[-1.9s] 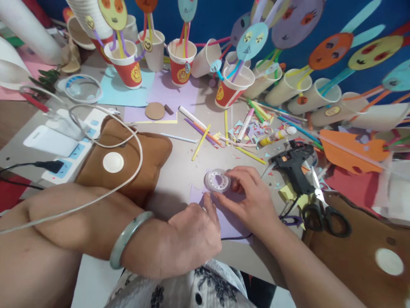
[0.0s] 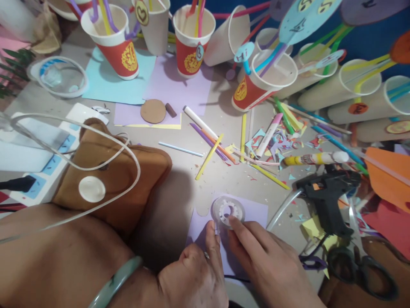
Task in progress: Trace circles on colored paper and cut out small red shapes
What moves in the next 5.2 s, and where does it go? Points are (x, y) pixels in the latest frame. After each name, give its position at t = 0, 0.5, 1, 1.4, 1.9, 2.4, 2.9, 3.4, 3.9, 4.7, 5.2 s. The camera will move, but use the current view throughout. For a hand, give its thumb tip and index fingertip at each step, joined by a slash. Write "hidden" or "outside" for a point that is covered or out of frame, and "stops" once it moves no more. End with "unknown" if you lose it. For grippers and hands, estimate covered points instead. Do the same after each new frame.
small clear tape roll: (227, 211) (228, 211) (227, 209) (227, 210) (226, 210) (225, 208) (224, 207) (227, 209) (226, 208) (227, 224) (229, 221)
left hand: (214, 265)/(215, 236) (212, 263)/(217, 239) (214, 266)/(221, 246) (212, 260)/(221, 243) (204, 261)/(223, 246) (206, 263)/(222, 244) (206, 266)/(211, 247) (230, 227)/(220, 202) (229, 225)/(224, 200) (231, 239)/(222, 212) (231, 234)/(223, 209)
right hand: (240, 236)/(228, 220) (236, 236)/(225, 219) (237, 233)/(226, 217) (236, 233)/(226, 218) (238, 233)/(227, 218) (244, 238)/(227, 218) (241, 234)/(226, 215) (234, 230)/(223, 211) (234, 228)/(224, 214) (271, 228)/(266, 202) (251, 221)/(244, 203)

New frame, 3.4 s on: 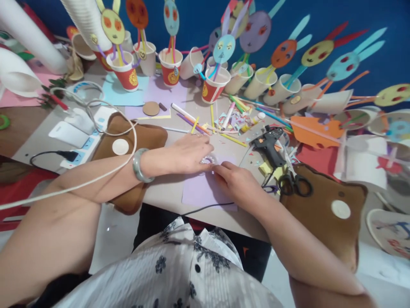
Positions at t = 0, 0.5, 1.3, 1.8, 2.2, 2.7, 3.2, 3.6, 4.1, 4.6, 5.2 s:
white marker with pink tip: (228, 116) (228, 116) (228, 116) (228, 116) (228, 116) (227, 108) (226, 98) (234, 97) (233, 109) (233, 112) (236, 123)
pink marker cap: (233, 106) (233, 106) (233, 106) (233, 106) (233, 106) hidden hidden hidden (235, 130) (236, 128) (240, 141)
right hand: (216, 174)/(210, 169) (217, 173)/(211, 170) (234, 159)/(229, 146) (225, 164)/(220, 155) (230, 168)/(229, 161) (225, 117)/(223, 122) (231, 101)/(222, 97) (224, 104)/(224, 104) (223, 112)/(223, 111) (224, 119)/(225, 116) (229, 125)/(228, 126)

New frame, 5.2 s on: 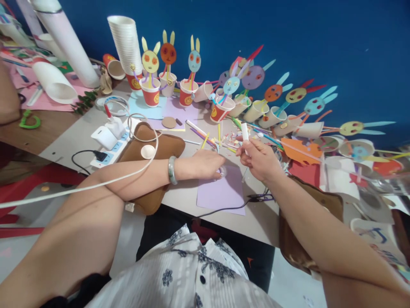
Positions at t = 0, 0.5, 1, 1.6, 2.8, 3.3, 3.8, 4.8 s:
white marker with pink tip: (245, 139) (240, 153) (234, 161) (233, 162) (256, 151) (268, 153) (324, 150) (259, 152)
pink marker cap: (247, 154) (242, 169) hidden hidden (230, 156) (238, 158) (236, 163) (216, 151)
left hand: (221, 174)/(218, 168) (221, 175)/(219, 168) (222, 175)/(219, 167) (222, 176)/(219, 167) (239, 160)/(229, 162) (249, 159)/(240, 166) (254, 150)/(238, 164) (222, 191)/(232, 185)
right hand: (241, 140)/(237, 141) (234, 151)/(235, 152) (229, 163)/(230, 163) (228, 164)/(229, 164) (245, 145)/(246, 152) (260, 145)/(261, 154) (310, 136)/(303, 153) (248, 148)/(246, 148)

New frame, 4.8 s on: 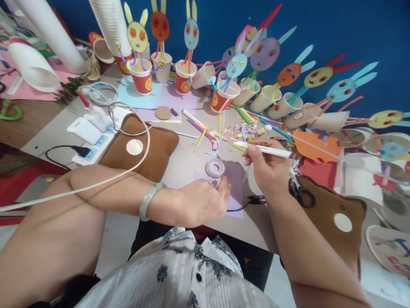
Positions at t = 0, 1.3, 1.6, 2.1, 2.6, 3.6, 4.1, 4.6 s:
white marker with pink tip: (263, 150) (238, 160) (238, 160) (249, 144) (215, 143) (213, 143) (217, 142) (225, 143)
left hand: (216, 193)/(229, 185) (217, 199)/(222, 171) (217, 202)/(222, 172) (218, 207)/(222, 174) (219, 207)/(222, 170) (218, 208)/(223, 172) stops
right hand: (250, 144)/(248, 144) (226, 160)/(219, 153) (226, 160)/(220, 152) (236, 143)/(229, 142) (203, 147)/(210, 152) (204, 146)/(209, 150) (207, 143)/(214, 149) (215, 143)/(219, 149)

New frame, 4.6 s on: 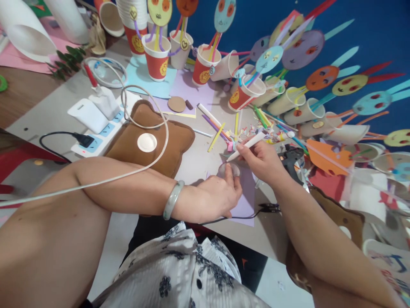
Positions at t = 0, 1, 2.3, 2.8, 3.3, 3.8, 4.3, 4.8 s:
white marker with pink tip: (246, 146) (269, 168) (268, 197) (279, 217) (255, 172) (256, 167) stops
left hand: (228, 214)/(239, 176) (228, 214)/(238, 176) (233, 216)/(232, 182) (230, 215)/(230, 186) (233, 215)/(228, 187) (237, 215)/(234, 184) (236, 170)/(233, 167) (231, 176)/(231, 175)
right hand: (234, 145)/(236, 151) (254, 164)/(258, 170) (255, 190)/(255, 193) (265, 208)/(262, 200) (236, 183)/(238, 165) (235, 181)/(240, 164) stops

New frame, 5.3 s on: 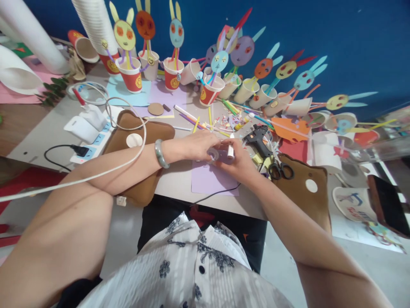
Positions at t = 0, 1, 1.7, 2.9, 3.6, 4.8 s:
small clear tape roll: (213, 154) (212, 156) (213, 155) (213, 155) (213, 156) (239, 141)
white marker with pink tip: (231, 148) (202, 177) (201, 174) (214, 182) (230, 175) (271, 137)
left hand: (211, 157)/(214, 154) (207, 157)/(218, 147) (208, 155)/(217, 148) (208, 157)/(216, 148) (210, 159)/(216, 148) (224, 129)/(221, 132)
right hand: (215, 161)/(220, 145) (204, 181)/(198, 180) (201, 175)/(200, 173) (218, 186)/(211, 185) (233, 180)/(224, 178) (238, 148)/(257, 138)

